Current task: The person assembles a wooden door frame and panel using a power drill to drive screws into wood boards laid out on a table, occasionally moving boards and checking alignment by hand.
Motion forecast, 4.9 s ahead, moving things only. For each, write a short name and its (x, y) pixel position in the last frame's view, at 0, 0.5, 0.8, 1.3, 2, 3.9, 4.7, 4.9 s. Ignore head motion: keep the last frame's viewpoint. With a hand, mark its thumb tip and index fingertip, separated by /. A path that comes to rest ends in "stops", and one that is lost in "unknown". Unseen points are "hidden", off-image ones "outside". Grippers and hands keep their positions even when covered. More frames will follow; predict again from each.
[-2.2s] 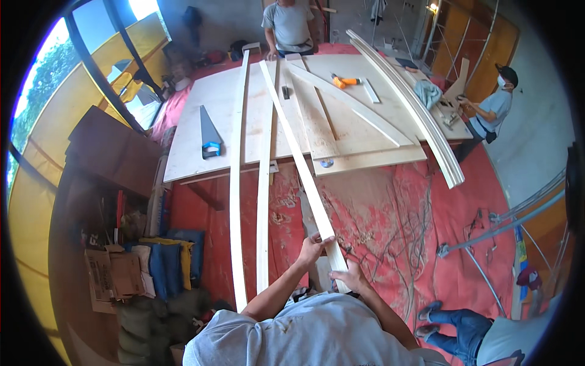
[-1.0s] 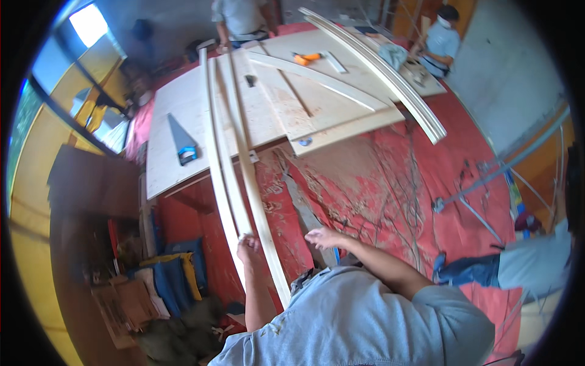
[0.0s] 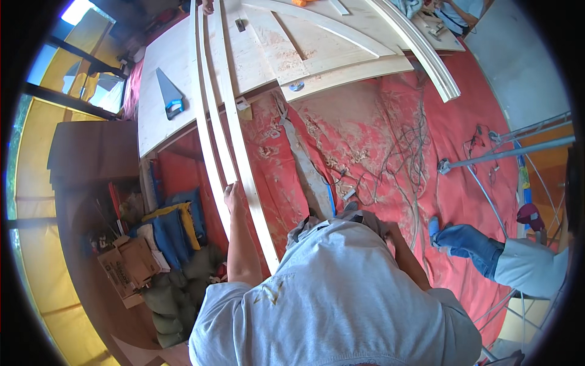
long pale wooden board: (235, 128) (228, 108) (227, 118) (234, 105) (236, 95) (232, 118) hidden hidden
left hand: (239, 180)/(236, 182) (259, 200)/(236, 191) (263, 196)/(242, 185) (264, 197)/(241, 190) (270, 189)/(258, 191) (263, 168)/(256, 158) (320, 211)/(317, 204) (337, 206)/(336, 204)
right hand: (382, 224)/(380, 226) (385, 214)/(384, 216) (388, 222)/(388, 224) (397, 195)/(397, 199) (375, 183)/(379, 182) (373, 231)/(371, 235) (342, 195)/(342, 200) (346, 184)/(347, 186)

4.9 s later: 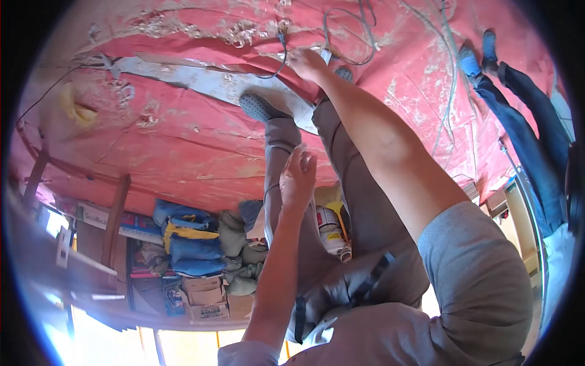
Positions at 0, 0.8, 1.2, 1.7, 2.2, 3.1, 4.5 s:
black power cord with plug: (282, 38) (323, 81) (291, 74) (286, 63) (289, 61) (288, 60) hidden
white power strip: (324, 57) (324, 57) (304, 57) (274, 60) (268, 61) (276, 60) (287, 70)
left hand: (313, 158)/(304, 146) (305, 142)/(298, 138) (304, 141)/(296, 137) (299, 137)/(293, 133) (300, 137)/(294, 134) (302, 135)/(296, 130) (232, 314)/(214, 318)
right hand: (288, 61)/(290, 59) (317, 83)/(322, 84) (288, 77)/(294, 71) (283, 69)/(290, 65) (286, 70)/(293, 68) (290, 67)/(292, 67) (385, 121)/(391, 113)

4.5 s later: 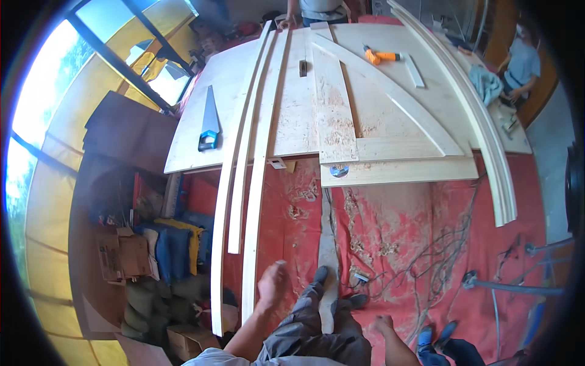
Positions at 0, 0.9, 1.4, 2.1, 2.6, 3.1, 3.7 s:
long pale wooden board: (259, 167) (280, 186) (299, 235) (293, 307) (301, 341) (309, 359) (311, 356)
left hand: (287, 274)/(284, 263) (279, 277)/(276, 269) (293, 314)/(303, 306) (306, 317)/(306, 309) outside (317, 365)/(313, 359) (319, 360)/(312, 353)
right hand: (376, 317)/(379, 318) (282, 326)/(279, 322) outside/(307, 362) outside outside outside outside

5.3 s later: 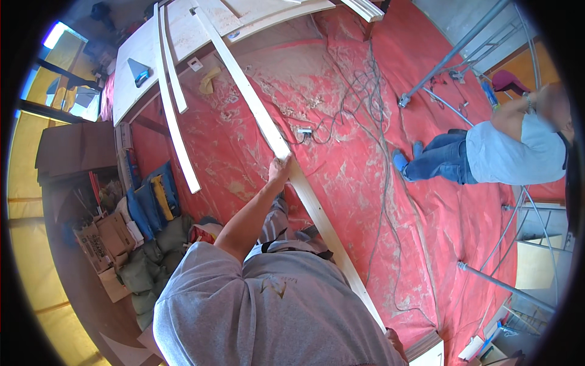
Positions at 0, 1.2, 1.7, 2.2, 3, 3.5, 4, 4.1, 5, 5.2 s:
long pale wooden board: (282, 151) (278, 139) (272, 142) (276, 136) (275, 126) (270, 121) (272, 110) (256, 111) (242, 76) (239, 70)
left hand: (294, 154)/(287, 161) (287, 141)/(280, 150) (293, 139)/(286, 150) (284, 134)/(279, 144) (278, 121)/(274, 132) (271, 110)/(267, 120) (264, 100)/(261, 109) (258, 100)/(254, 109) (249, 74)/(247, 85) (248, 71)/(246, 81)
right hand: (376, 342)/(382, 333) (374, 336)/(381, 329) (375, 338)/(380, 333) (373, 334)/(380, 327) (371, 325)/(376, 319) (365, 317)/(371, 310) (359, 302)/(366, 298) (359, 297)/(366, 294) (345, 259)/(352, 266) (341, 248)/(348, 258)

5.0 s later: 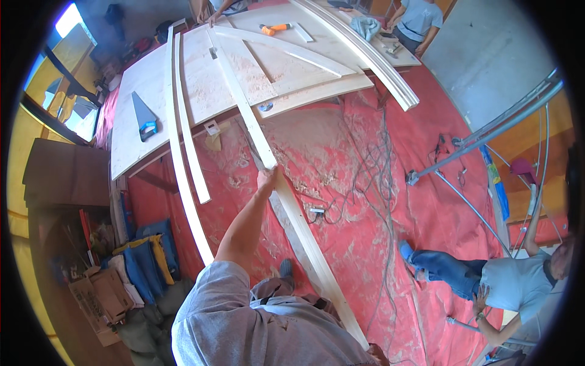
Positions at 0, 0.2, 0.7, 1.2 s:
long pale wooden board: (271, 167) (267, 158) (262, 149) (257, 136)
left hand: (278, 164)/(272, 174) (276, 158)/(270, 167) (270, 150)/(266, 159) (262, 140)/(256, 148)
right hand: (362, 347)/(366, 350) (360, 340)/(363, 344) (356, 330)/(356, 339) (348, 322)/(351, 329)

